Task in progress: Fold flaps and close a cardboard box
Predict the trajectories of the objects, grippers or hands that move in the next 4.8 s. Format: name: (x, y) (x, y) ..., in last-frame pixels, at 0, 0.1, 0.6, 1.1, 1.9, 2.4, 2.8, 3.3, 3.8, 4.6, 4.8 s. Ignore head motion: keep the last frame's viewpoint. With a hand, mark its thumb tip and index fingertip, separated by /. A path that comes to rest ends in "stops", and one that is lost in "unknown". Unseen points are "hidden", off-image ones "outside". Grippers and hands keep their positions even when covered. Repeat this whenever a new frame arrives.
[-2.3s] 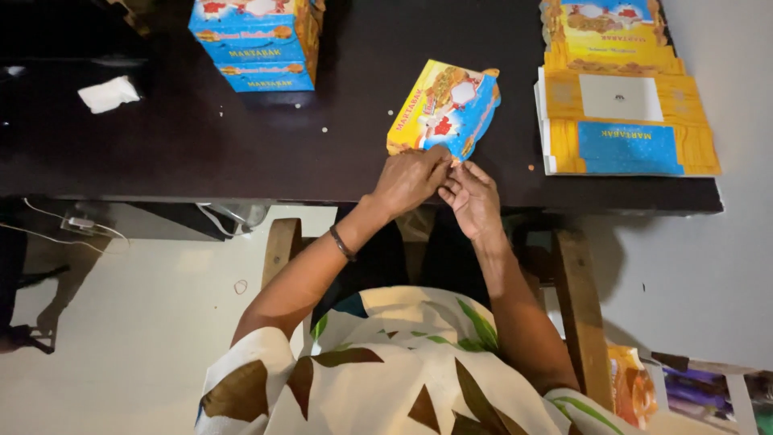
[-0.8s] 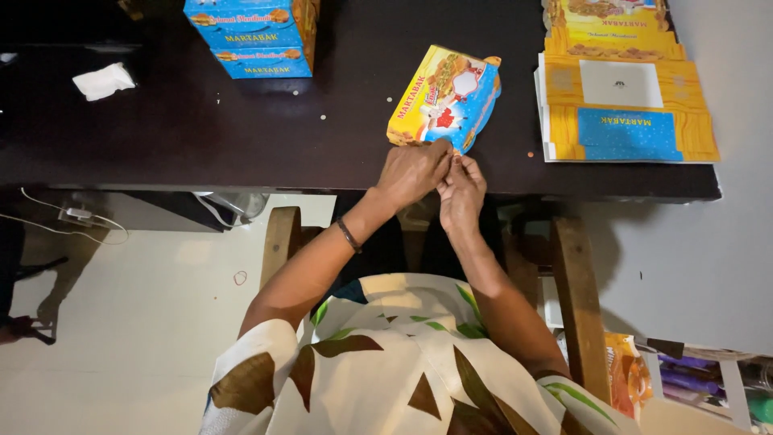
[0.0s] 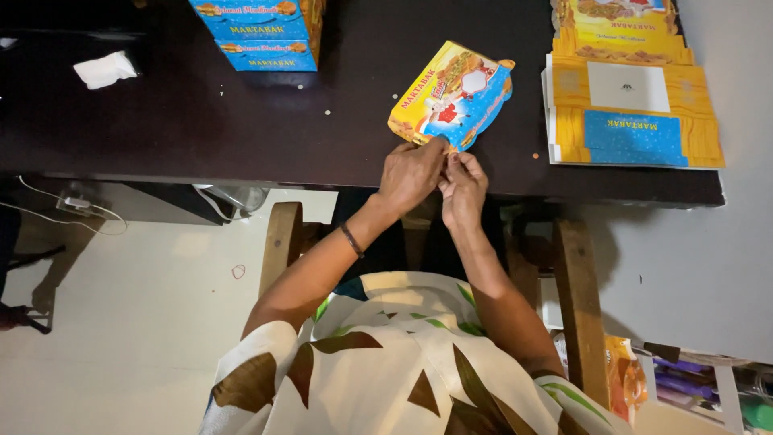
left hand: (443, 157)/(444, 151) (441, 155)/(444, 147) (431, 148)/(437, 139) (431, 147)/(434, 142) (433, 151)/(434, 143) (434, 148)/(433, 142) (438, 149)/(437, 141) (437, 146)/(436, 142) (436, 148)/(440, 137) (431, 140)/(432, 134) (433, 143)/(432, 136)

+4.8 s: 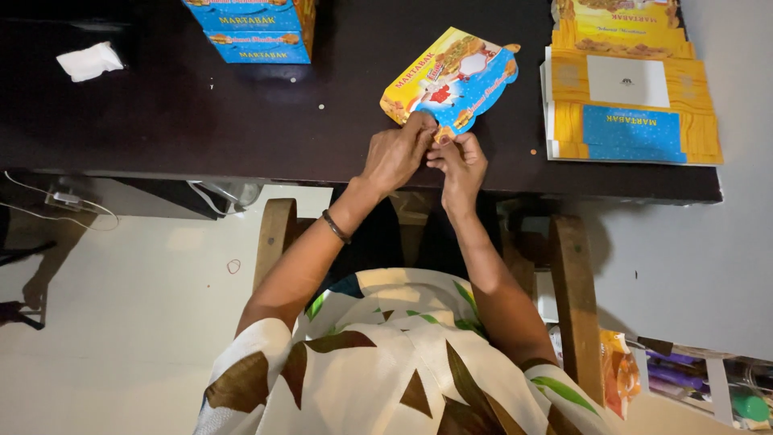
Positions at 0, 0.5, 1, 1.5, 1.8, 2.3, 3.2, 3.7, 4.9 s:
yellow and blue Martabak cardboard box: (449, 82) (445, 80) (441, 81) (435, 80) (435, 79) (432, 79) (430, 80) (427, 80) (413, 99)
left hand: (429, 134)/(429, 128) (432, 135)/(426, 129) (430, 134)/(422, 129) (427, 142)/(427, 131) (431, 142)/(425, 133) (426, 139)/(423, 128) (375, 98)/(374, 83) (450, 121)/(436, 71) (385, 103)/(354, 71)
right hand: (444, 137)/(444, 140) (440, 139)/(442, 139) (436, 137)/(438, 136) (440, 139)/(436, 138) (442, 139)/(441, 137) (437, 141)/(434, 140) (423, 143)/(418, 150) (428, 152)/(416, 150) (479, 115)/(466, 107)

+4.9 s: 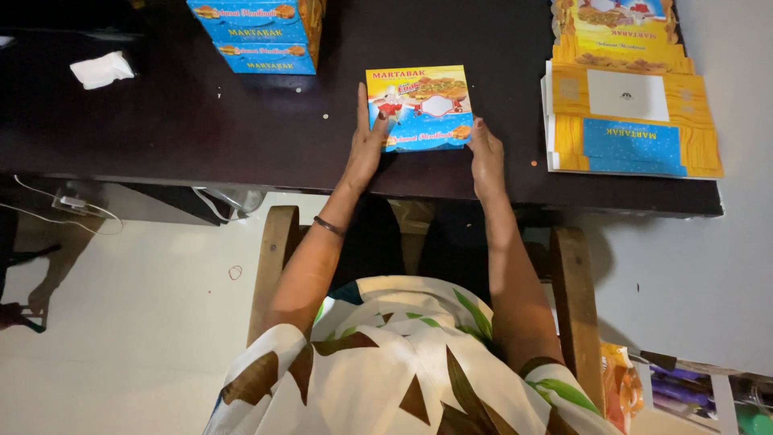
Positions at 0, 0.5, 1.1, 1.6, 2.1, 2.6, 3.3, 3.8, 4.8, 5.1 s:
left hand: (393, 110)/(363, 79) (398, 117)/(366, 77) (401, 157)/(379, 89) (389, 138)/(394, 108) (383, 136)/(392, 112) (387, 146)/(394, 110) (385, 134)/(379, 96) (384, 132)/(356, 88) (388, 121)/(365, 89) (383, 117)/(362, 91)
right hand: (483, 124)/(470, 116) (458, 133)/(458, 112) (429, 153)/(473, 99) (458, 142)/(451, 109) (463, 141)/(450, 113) (456, 143)/(449, 110) (451, 134)/(449, 114) (451, 134)/(459, 103) stops

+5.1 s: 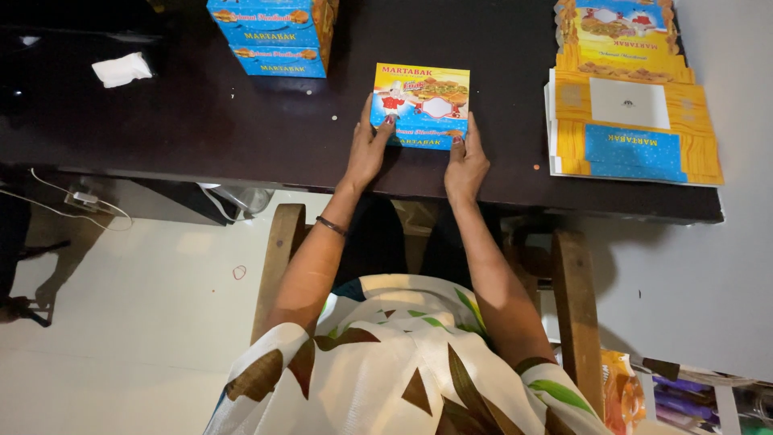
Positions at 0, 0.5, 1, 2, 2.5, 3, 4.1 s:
left hand: (392, 121)/(372, 95) (393, 117)/(374, 93) (392, 118)/(373, 95) (393, 117)/(374, 95) (395, 116)/(375, 94) (372, 110)/(353, 94) (364, 102)/(362, 89)
right hand: (457, 138)/(472, 111) (457, 139)/(471, 112) (458, 138)/(472, 112) (457, 139)/(470, 112) (456, 141)/(471, 112) (452, 158)/(466, 118) (454, 153)/(453, 135)

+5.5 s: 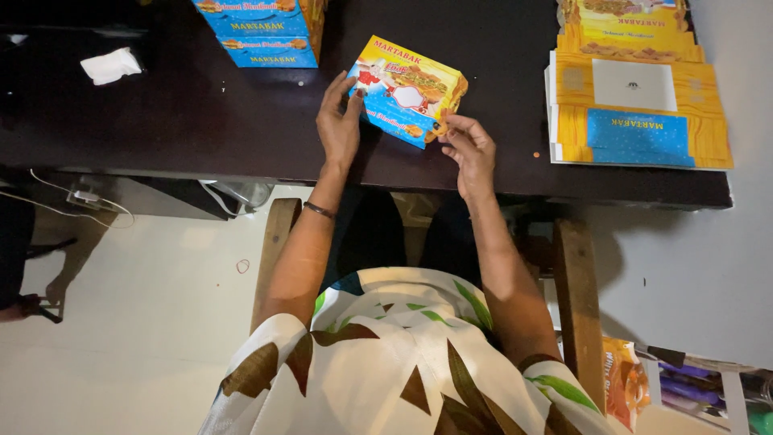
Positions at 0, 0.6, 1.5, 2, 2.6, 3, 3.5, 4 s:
left hand: (358, 93)/(356, 78) (359, 92)/(357, 78) (359, 93)/(357, 78) (391, 143)/(391, 141) (423, 140)/(422, 139) (426, 132)/(427, 132) stops
right hand: (449, 131)/(447, 118) (442, 136)/(444, 120) (443, 125)/(450, 119) stops

